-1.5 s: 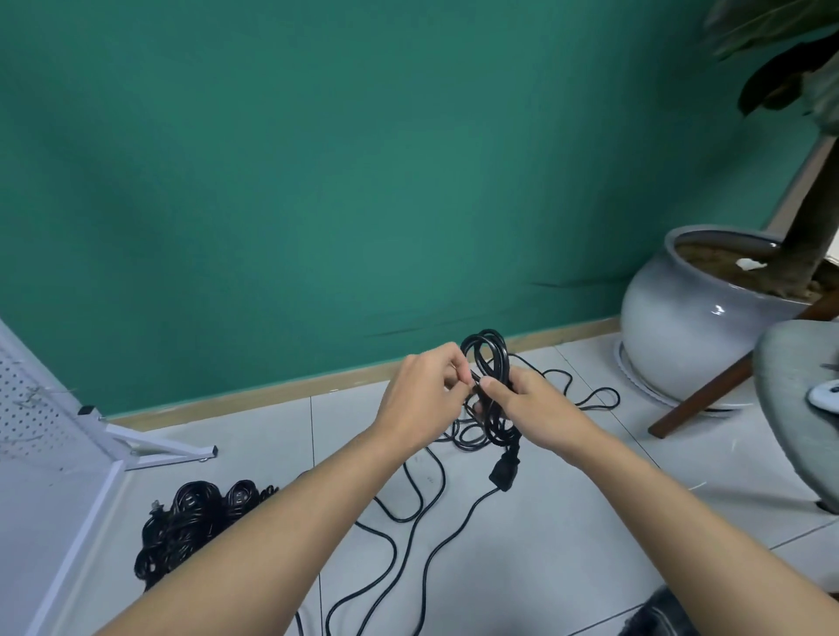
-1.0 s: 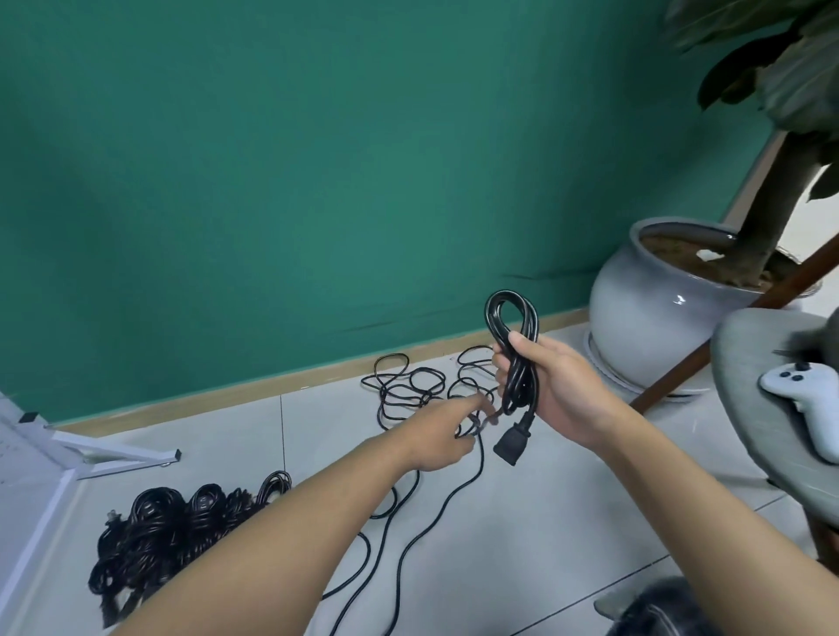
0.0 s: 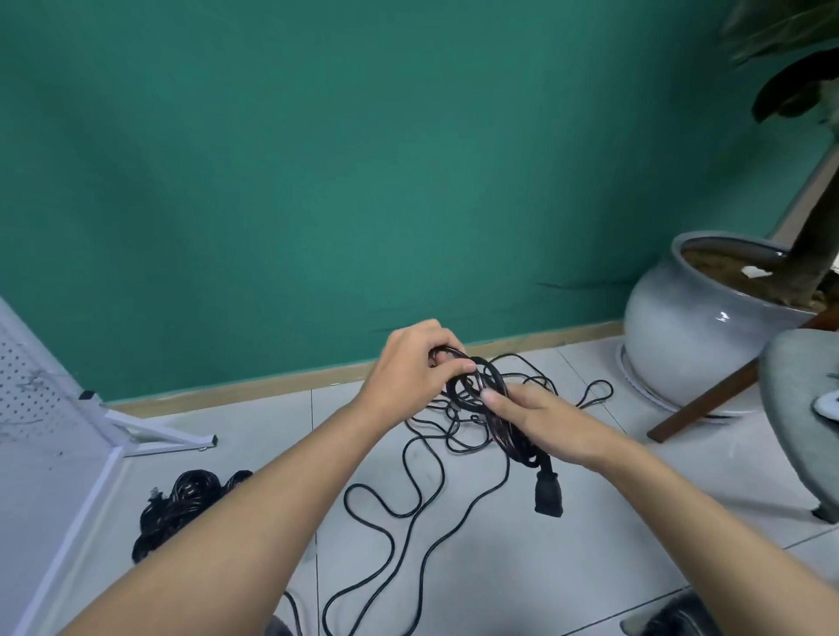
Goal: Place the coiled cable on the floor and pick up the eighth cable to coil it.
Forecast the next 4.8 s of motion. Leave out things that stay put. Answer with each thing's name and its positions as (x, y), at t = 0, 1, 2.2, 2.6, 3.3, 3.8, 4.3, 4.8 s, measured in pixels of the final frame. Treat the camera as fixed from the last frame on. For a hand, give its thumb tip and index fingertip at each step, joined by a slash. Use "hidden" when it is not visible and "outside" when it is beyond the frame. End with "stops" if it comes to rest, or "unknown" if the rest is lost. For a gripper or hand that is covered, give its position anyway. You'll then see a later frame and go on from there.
black power cable: (502, 413) (537, 368) (593, 365) (633, 367) (477, 407) (442, 415) (477, 363) (501, 373)
left hand: (473, 361)/(465, 361) (468, 354)/(473, 358) (510, 440)/(546, 428) (520, 449)/(494, 464) (433, 378)/(434, 382) (424, 375)/(395, 362) (417, 339)/(419, 352) (461, 336)/(464, 339)
right hand: (479, 388)/(488, 418) (524, 364)/(525, 380) (581, 354)/(575, 366) (623, 347)/(615, 366) (461, 394)/(465, 407) (426, 411)/(446, 424) (467, 366)/(458, 366) (489, 377)/(479, 368)

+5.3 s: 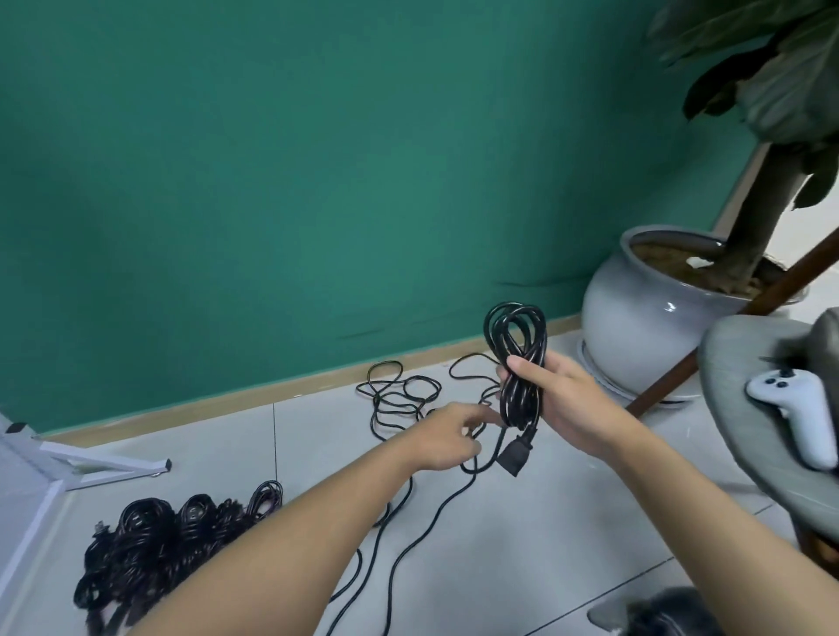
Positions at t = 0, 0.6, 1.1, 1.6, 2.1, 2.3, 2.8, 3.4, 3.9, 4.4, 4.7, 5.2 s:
black power cable: (520, 365) (520, 388) (439, 420) (484, 381) (502, 371) (496, 378) (527, 358) (513, 396) (435, 415) (448, 381) (466, 376) (534, 365)
left hand: (465, 445)/(501, 426) (460, 414)/(453, 416) (429, 388)/(408, 369) (423, 386)/(423, 364) (468, 358)/(464, 366) (465, 358)/(457, 364) (474, 437)/(500, 413) (474, 388)/(469, 394) (423, 381)/(386, 354) (406, 352)/(398, 363) (425, 336)/(422, 355) (476, 462)/(479, 464)
right hand: (506, 358)/(504, 367) (503, 379)/(508, 390) (416, 411)/(419, 423) (470, 380)/(467, 388) (491, 368)/(479, 358) (485, 371)/(475, 373) (516, 349)/(510, 355) (498, 386)/(499, 394) (415, 409)/(425, 419) (434, 381)/(421, 366) (450, 369)/(439, 365) (519, 354)/(513, 364)

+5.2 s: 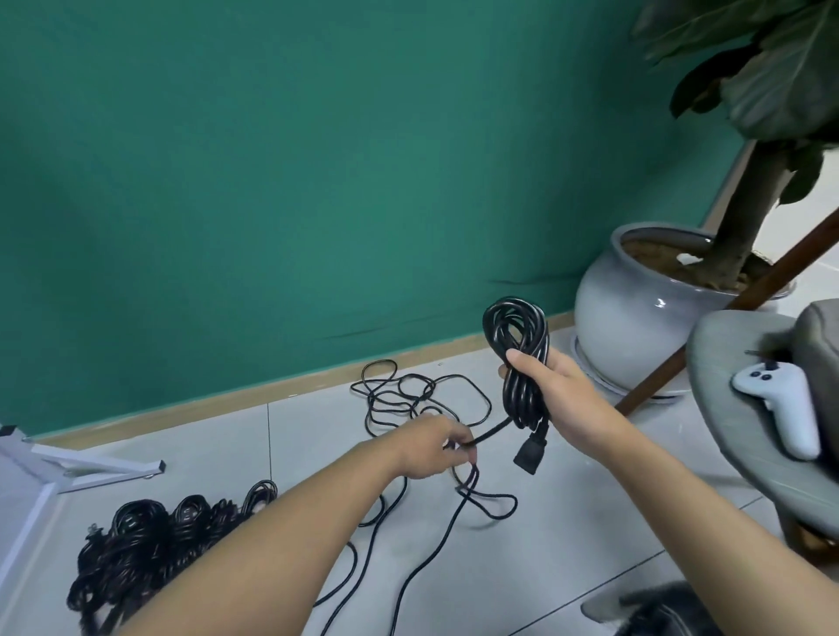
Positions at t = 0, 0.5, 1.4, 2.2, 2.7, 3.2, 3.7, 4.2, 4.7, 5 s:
black power cable: (523, 361) (477, 402) (467, 377) (485, 360) (514, 358) (466, 412) (475, 390) (472, 380) (482, 378) (501, 372)
left hand: (467, 457)/(470, 460) (446, 380)/(430, 370) (422, 365)/(420, 379) (450, 440)/(467, 413) (442, 409)/(442, 421) (450, 384)/(433, 361) (400, 366)/(403, 381) (422, 358)/(423, 363) (437, 351)/(433, 360) (451, 342)/(456, 358)
right hand: (507, 349)/(502, 360) (454, 385)/(457, 399) (450, 375)/(444, 376) (470, 351)/(467, 361) (500, 348)/(503, 361) (438, 406)/(463, 418) (456, 389)/(466, 397) (453, 374)/(458, 396) (462, 370)/(461, 377) (482, 364)/(485, 378)

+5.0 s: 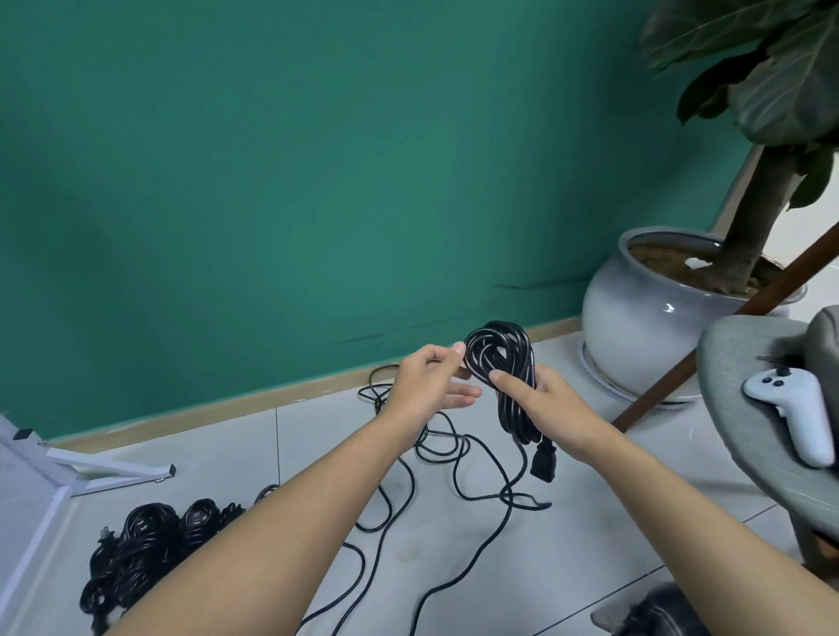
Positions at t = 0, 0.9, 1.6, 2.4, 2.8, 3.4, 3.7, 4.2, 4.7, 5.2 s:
black power cable: (510, 378) (508, 370) (454, 424) (468, 385) (470, 386) (490, 381) (464, 413) (466, 399) (460, 390) (475, 373)
left hand: (460, 348)/(464, 363) (447, 436)/(439, 433) (447, 406)/(431, 373) (414, 368)/(415, 371) (422, 376)/(427, 366) (427, 418)/(418, 427) (443, 387)/(431, 369) (393, 388)/(402, 390) (417, 367)/(416, 368) (436, 441)/(461, 413)
right hand: (491, 370)/(494, 384) (487, 360)/(509, 306) (425, 431)/(414, 376) (449, 391)/(448, 380) (451, 389)/(450, 383) (465, 377)/(475, 354) (437, 411)/(431, 395) (445, 401)/(445, 393) (437, 389)/(436, 372) (454, 369)/(458, 381)

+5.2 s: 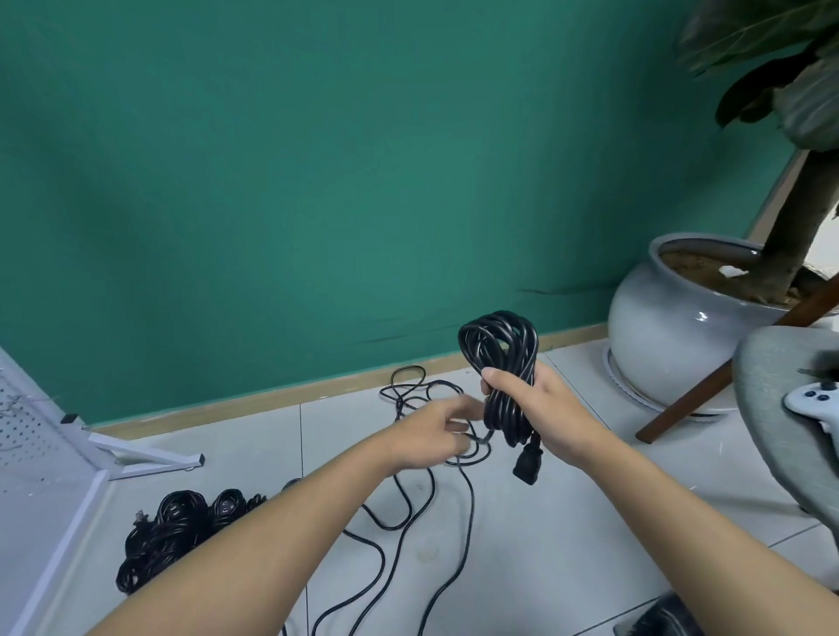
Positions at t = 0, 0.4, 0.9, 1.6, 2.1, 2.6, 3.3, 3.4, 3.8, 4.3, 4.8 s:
black power cable: (505, 375) (530, 368) (483, 413) (467, 385) (461, 379) (486, 364) (462, 402) (461, 409) (473, 408) (481, 438) (453, 439)
left hand: (463, 441)/(489, 415) (444, 433)/(437, 441) (466, 386)/(450, 363) (394, 379)/(395, 389) (423, 359)/(433, 374) (446, 454)/(465, 449) (429, 380)/(426, 369) (434, 379)/(430, 365) (431, 383)/(444, 360) (448, 392)/(485, 367) (429, 398)/(450, 397)
right hand: (484, 371)/(488, 383) (509, 361)/(515, 365) (453, 408)/(452, 402) (443, 387)/(445, 397) (440, 376)/(433, 361) (465, 358)/(459, 366) (430, 391)/(435, 398) (423, 410)/(444, 416) (442, 421)/(457, 425) (457, 455)/(465, 457) (453, 482)/(452, 429)

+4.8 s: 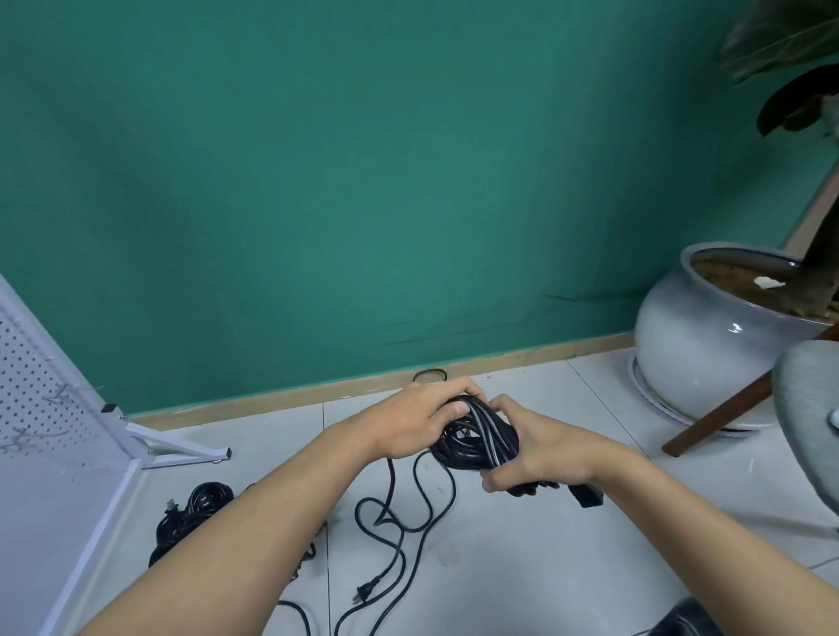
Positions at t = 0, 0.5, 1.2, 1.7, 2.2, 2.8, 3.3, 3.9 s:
black power cable: (488, 443) (478, 447) (479, 388) (515, 364) (491, 394) (482, 443) (455, 446) (459, 416)
left hand: (464, 401)/(485, 401) (465, 404)/(461, 395) (467, 414)/(479, 416) (484, 410)/(494, 437) (477, 414)/(457, 439) (475, 442)/(461, 445) (467, 414)/(439, 389) (424, 360)/(453, 396)
right hand: (488, 485)/(486, 433) (494, 464)/(472, 443) (485, 421)/(501, 377) (510, 386)/(534, 350) (483, 423)/(496, 377) (490, 469)/(480, 426) (467, 477)/(448, 393) (463, 450)/(458, 380)

